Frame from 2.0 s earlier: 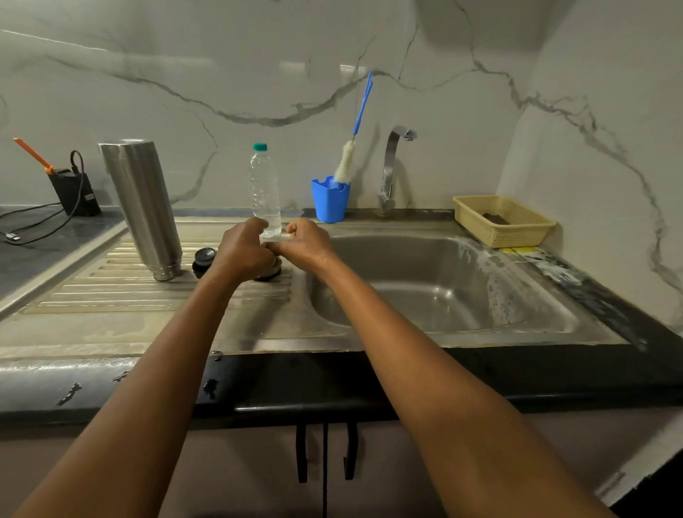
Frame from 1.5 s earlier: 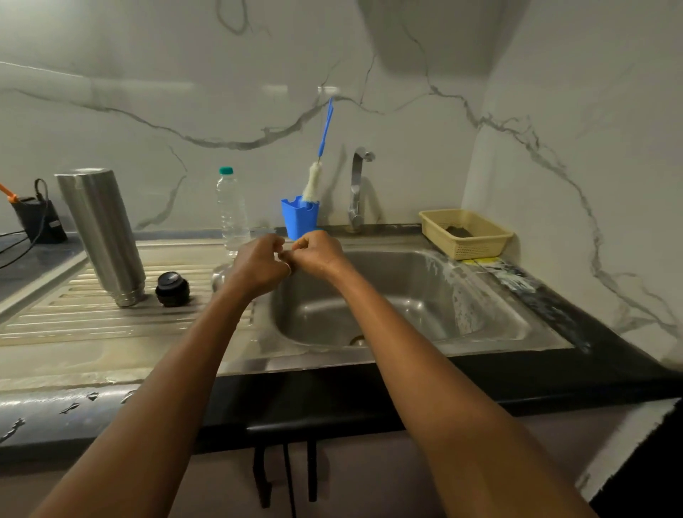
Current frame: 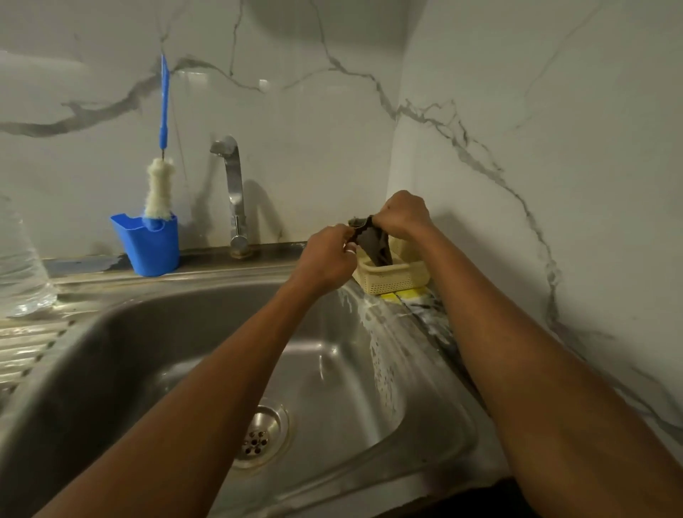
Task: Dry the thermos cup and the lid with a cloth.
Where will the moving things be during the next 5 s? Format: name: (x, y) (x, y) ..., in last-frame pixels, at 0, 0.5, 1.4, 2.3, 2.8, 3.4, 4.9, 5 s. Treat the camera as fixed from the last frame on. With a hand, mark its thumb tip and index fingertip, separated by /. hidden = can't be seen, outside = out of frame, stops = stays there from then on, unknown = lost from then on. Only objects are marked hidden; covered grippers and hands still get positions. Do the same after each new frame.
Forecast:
olive green cloth: (372, 240) (330, 245) (232, 347) (230, 363) (238, 346) (248, 359) outside outside
left hand: (345, 251)/(353, 236) (318, 260)/(333, 272) (214, 312)/(243, 317) (216, 302)/(230, 318) (194, 323)/(202, 324) (264, 262)/(286, 295) outside outside
right hand: (381, 221)/(390, 221) (347, 247)/(327, 246) (245, 303)/(243, 307) (232, 320)/(229, 326) (284, 286)/(269, 307) (280, 304)/(238, 311) outside outside

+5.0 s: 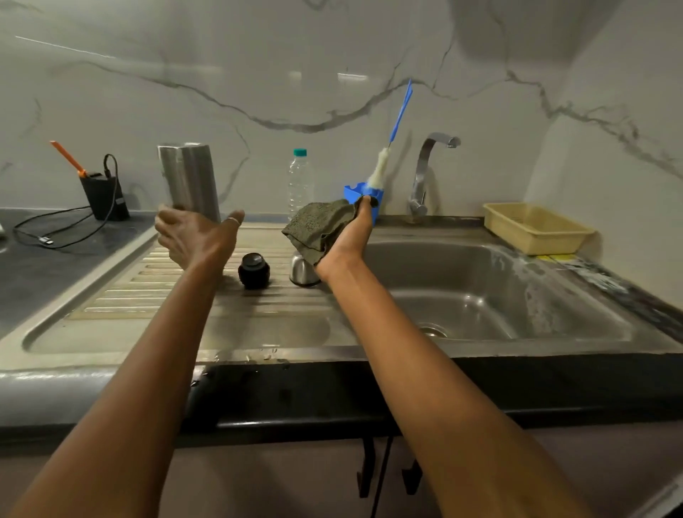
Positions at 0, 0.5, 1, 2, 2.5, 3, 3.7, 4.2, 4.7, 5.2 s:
olive green cloth: (319, 228) (359, 206) (482, 208) (446, 217) (438, 214) (439, 209) (439, 208) (439, 215) (435, 252) (438, 236)
stainless steel thermos flask: (193, 203) (255, 158) (418, 212) (441, 240) (447, 240) (449, 241) (451, 240) (453, 242) (447, 236) (443, 244)
left hand: (240, 209)/(170, 209) (286, 167)/(235, 155) (445, 200)/(408, 206) (447, 222)/(458, 225) (448, 216)/(461, 228) (441, 217)/(460, 231) (443, 224)/(458, 233) (447, 211)/(476, 228) (440, 215)/(464, 219) (433, 207)/(459, 216)
right hand: (366, 195)/(326, 201) (405, 169)/(364, 177) (519, 172)/(470, 189) (443, 224)/(436, 202) (444, 206)/(452, 182) (451, 190)/(459, 174) (451, 186)/(458, 168) (444, 191)/(451, 169) (443, 228)/(448, 197) (448, 215)/(455, 194)

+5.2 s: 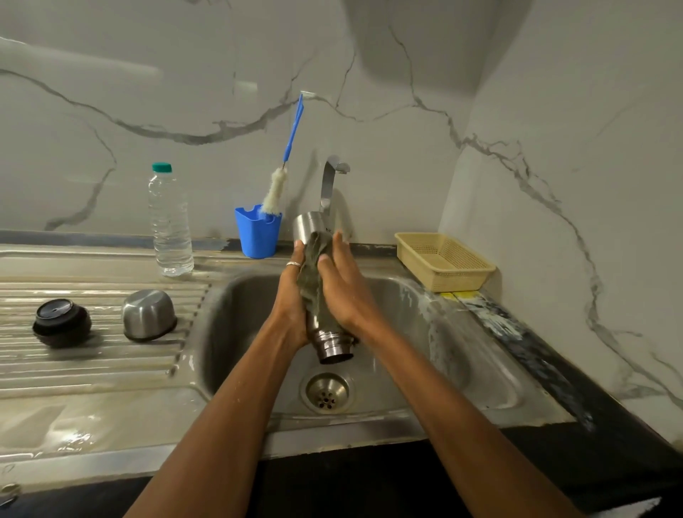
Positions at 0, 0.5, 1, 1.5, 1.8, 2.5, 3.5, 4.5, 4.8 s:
olive green cloth: (313, 278) (314, 236) (315, 285) (301, 283) (308, 289) (301, 321) (360, 317) (382, 290) (424, 246)
stainless steel thermos flask: (322, 286) (330, 281) (331, 279) (313, 280) (326, 282) (313, 275) (283, 273) (364, 261) (379, 272)
left hand: (306, 244)/(341, 254) (318, 242)/(346, 260) (317, 256)/(344, 267) (299, 244)/(329, 251) (315, 255)/(341, 264) (295, 235)/(321, 255) (256, 249)/(267, 269) (354, 259)/(309, 242) (386, 319)/(365, 248)
right hand: (321, 254)/(337, 228) (322, 204)/(333, 182) (321, 259)/(347, 224) (307, 260)/(327, 228) (318, 256)/(338, 219) (309, 300)/(331, 257) (333, 294)/(340, 288) (396, 237)/(392, 258) (392, 236)/(410, 245)

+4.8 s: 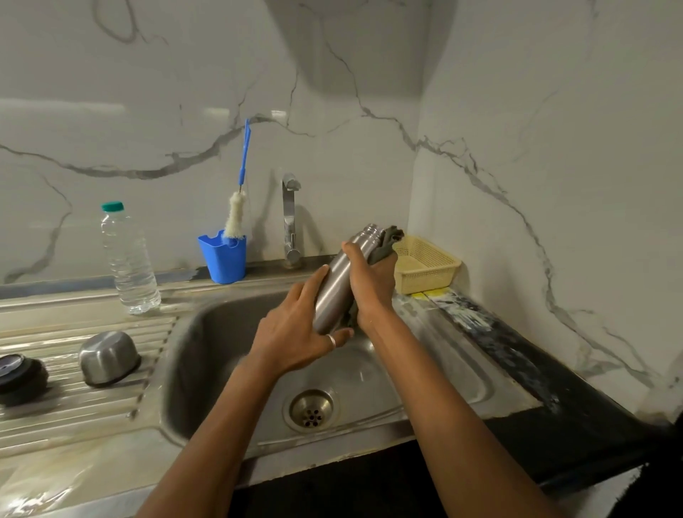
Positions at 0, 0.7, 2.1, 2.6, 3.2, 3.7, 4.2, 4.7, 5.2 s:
olive green cloth: (381, 251) (380, 247) (295, 259) (304, 335) (341, 322) (288, 273) (310, 225) (294, 304) (272, 221)
stainless steel thermos flask: (339, 283) (342, 291) (295, 288) (283, 270) (281, 264) (286, 267) (300, 281) (297, 278) (297, 295)
left hand: (350, 329)/(322, 262) (358, 345)/(330, 295) (289, 275)/(311, 280) (289, 267)/(298, 290) (310, 281)/(288, 281) (269, 259)/(310, 263) (288, 264)/(318, 276) (279, 281)/(306, 293) (271, 252)/(309, 270)
right hand: (347, 246)/(369, 252) (331, 249)/(351, 253) (298, 259)/(311, 240) (331, 287)/(303, 309) (364, 272)/(330, 296) (287, 276)/(300, 241) (302, 232)/(302, 226) (275, 327)/(283, 285) (274, 222)/(286, 202)

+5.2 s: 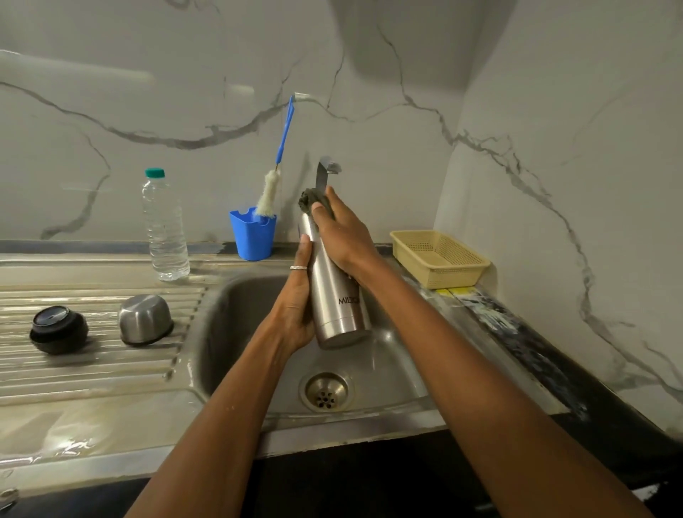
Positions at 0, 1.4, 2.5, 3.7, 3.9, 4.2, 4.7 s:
olive green cloth: (314, 202) (306, 266) (293, 317) (228, 327) (228, 326) (225, 328) (223, 332)
stainless steel thermos flask: (332, 278) (300, 274) (179, 215) outside outside outside outside
left hand: (313, 232)/(344, 255) (293, 237)/(320, 251) (200, 203)/(175, 197) outside outside outside (43, 299)/(36, 273)
right hand: (317, 203)/(328, 184) (311, 272)/(323, 243) (312, 273)/(304, 275) (244, 288)/(239, 291) (241, 288)/(239, 291) (240, 287)/(235, 292) (237, 293)/(230, 298)

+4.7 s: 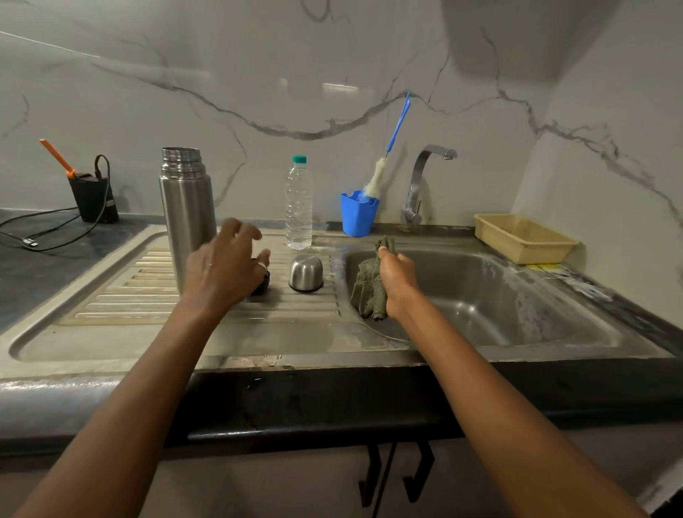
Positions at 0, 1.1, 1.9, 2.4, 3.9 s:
olive green cloth: (371, 284) (432, 246) (440, 239) (438, 225) (450, 277)
black thermos stopper lid: (261, 280) (407, 223) (434, 240) (433, 242) (438, 249)
left hand: (267, 248)/(257, 230) (410, 209)/(399, 214) (436, 233)/(442, 232) (433, 238)/(445, 241) (441, 255)/(443, 247)
right hand: (382, 254)/(377, 258) (449, 209)/(439, 209) (450, 220)/(437, 226) (447, 225)/(439, 224) (451, 234)/(436, 255)

